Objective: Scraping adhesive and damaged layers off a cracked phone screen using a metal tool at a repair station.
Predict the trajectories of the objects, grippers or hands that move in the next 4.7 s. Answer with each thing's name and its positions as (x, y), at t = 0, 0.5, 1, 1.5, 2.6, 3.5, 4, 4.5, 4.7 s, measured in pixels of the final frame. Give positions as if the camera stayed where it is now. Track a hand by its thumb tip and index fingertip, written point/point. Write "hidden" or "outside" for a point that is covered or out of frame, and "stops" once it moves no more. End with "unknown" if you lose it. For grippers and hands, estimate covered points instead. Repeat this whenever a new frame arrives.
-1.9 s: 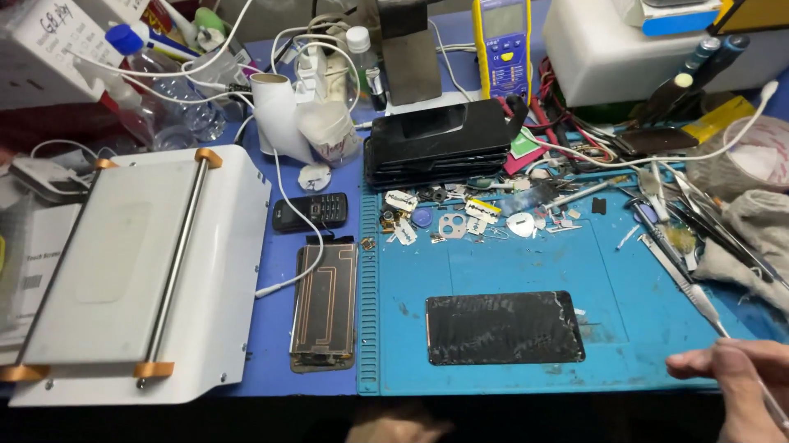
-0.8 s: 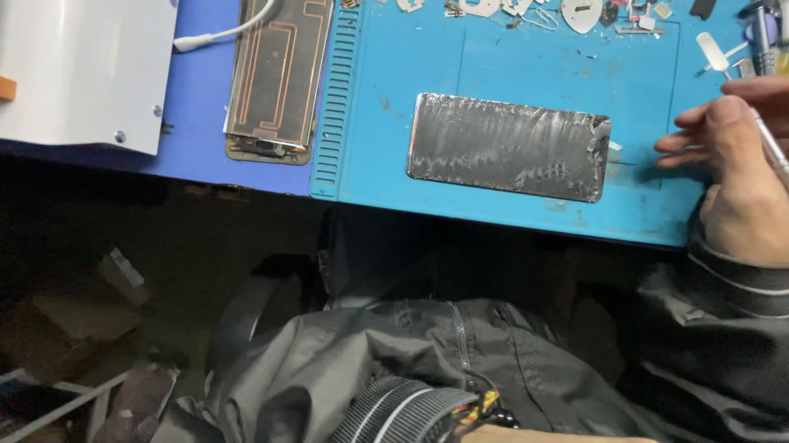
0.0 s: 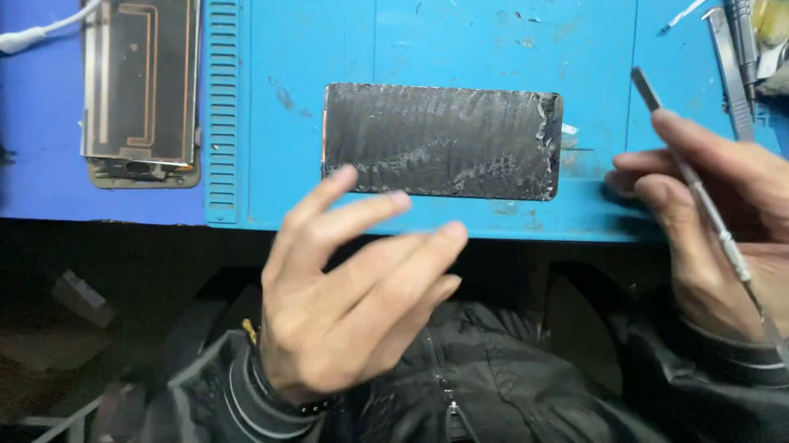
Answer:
metal scraper tool with flat blade: (708, 212) (731, 192) (694, 252) (681, 259) (686, 256) (689, 262) (681, 256) stops
left hand: (471, 284)/(467, 237) (502, 170)/(509, 180) (490, 164)/(505, 169) (486, 164)/(496, 178) (488, 165)/(499, 179) (493, 170)/(491, 188) (501, 173)/(496, 184) (498, 170)/(504, 161) (498, 169)/(504, 156)
right hand: (659, 177)/(678, 122) (648, 172)/(679, 174) (617, 227)/(637, 236) (615, 228)/(637, 240) (614, 224)/(627, 235) (632, 239)/(630, 227) (616, 229)/(644, 234) (608, 221)/(628, 245) (600, 218)/(625, 245)

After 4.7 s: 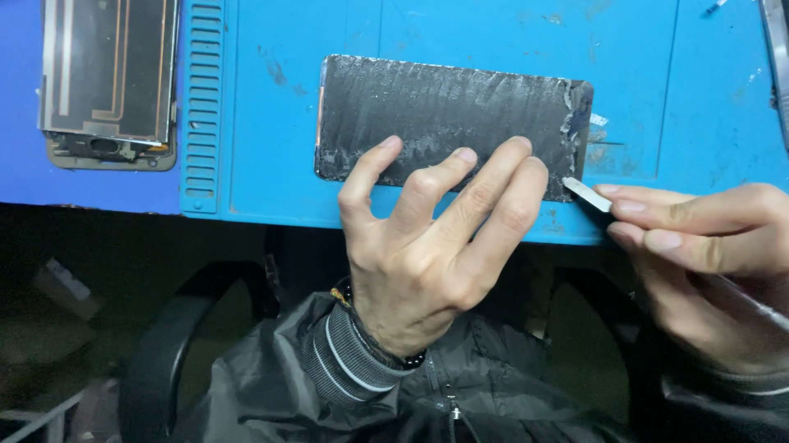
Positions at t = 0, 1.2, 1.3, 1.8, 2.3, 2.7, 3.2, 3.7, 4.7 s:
metal scraper tool with flat blade: (713, 273) (710, 269) (711, 267) (710, 267) (706, 262) (698, 258) (703, 259) (700, 262) (706, 256)
left hand: (521, 173)/(532, 158) (548, 229)/(539, 152) (550, 226)/(539, 151) (548, 227)/(538, 150) (551, 232)/(537, 149) (559, 239)/(535, 149) (555, 237)/(537, 150) (551, 236)/(537, 152) (547, 234)/(532, 154)
right hand: (625, 228)/(652, 260) (631, 229)/(662, 235) (632, 229)/(667, 244) (634, 233)/(669, 232) (630, 229)/(661, 231) (626, 229)/(659, 229) (625, 230)/(656, 231) (624, 231)/(668, 227) (627, 228)/(644, 231)

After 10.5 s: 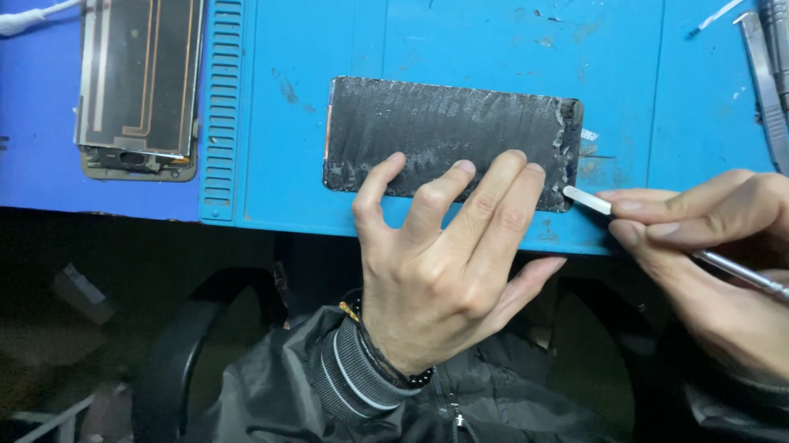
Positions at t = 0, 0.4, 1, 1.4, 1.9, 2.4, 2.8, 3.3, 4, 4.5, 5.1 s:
metal scraper tool with flat blade: (708, 256) (695, 248) (707, 255) (693, 249) (695, 247) (689, 253) (695, 261) (697, 261) (695, 259) (687, 255) (695, 259)
right hand: (625, 231)/(677, 225) (614, 233)/(659, 230) (628, 235)/(672, 232) (618, 238)/(661, 232) (621, 231)/(667, 227) (615, 235)/(661, 231) (613, 235)/(663, 231) (615, 235)/(663, 236) stops

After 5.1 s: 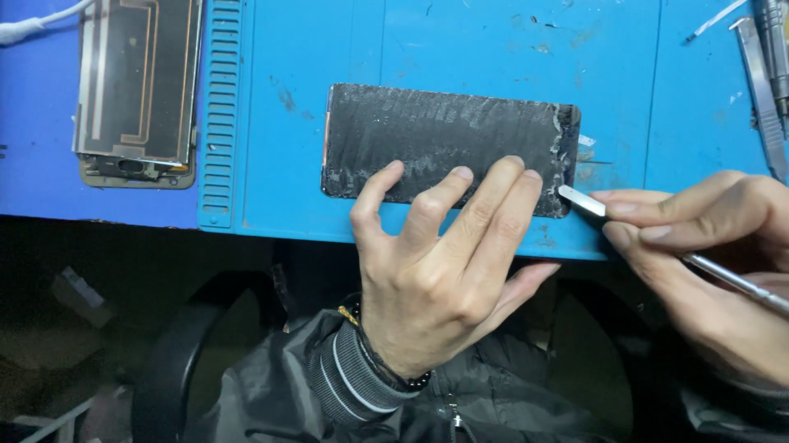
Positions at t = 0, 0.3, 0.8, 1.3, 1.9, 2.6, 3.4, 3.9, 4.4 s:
left hand: (550, 251)/(535, 176) (551, 248)/(536, 173) (554, 244)/(534, 173) (557, 245)/(532, 174) (561, 244)/(535, 173) (557, 244)/(535, 173) (512, 200)/(535, 169) (518, 199)/(532, 176) (519, 203)/(534, 177)
right hand: (617, 237)/(670, 235) (618, 232)/(658, 241) (622, 235)/(668, 234) (623, 233)/(662, 235) (616, 231)/(661, 233) (617, 235)/(662, 231) (613, 223)/(670, 230) (616, 230)/(672, 244) (616, 235)/(673, 251)

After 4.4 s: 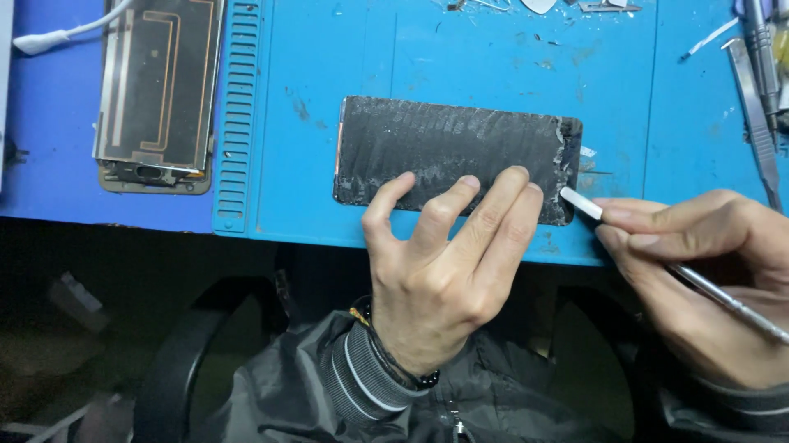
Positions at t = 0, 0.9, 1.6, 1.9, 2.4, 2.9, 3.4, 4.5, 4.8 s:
metal scraper tool with flat blade: (684, 272) (681, 262) stops
right hand: (608, 238)/(660, 253) (609, 237)/(658, 238) (607, 236)/(656, 238) (605, 237)/(651, 242) (603, 231)/(654, 240) (605, 234)/(656, 244) (608, 237)/(664, 249) (606, 235)/(654, 246) (608, 238)/(659, 245)

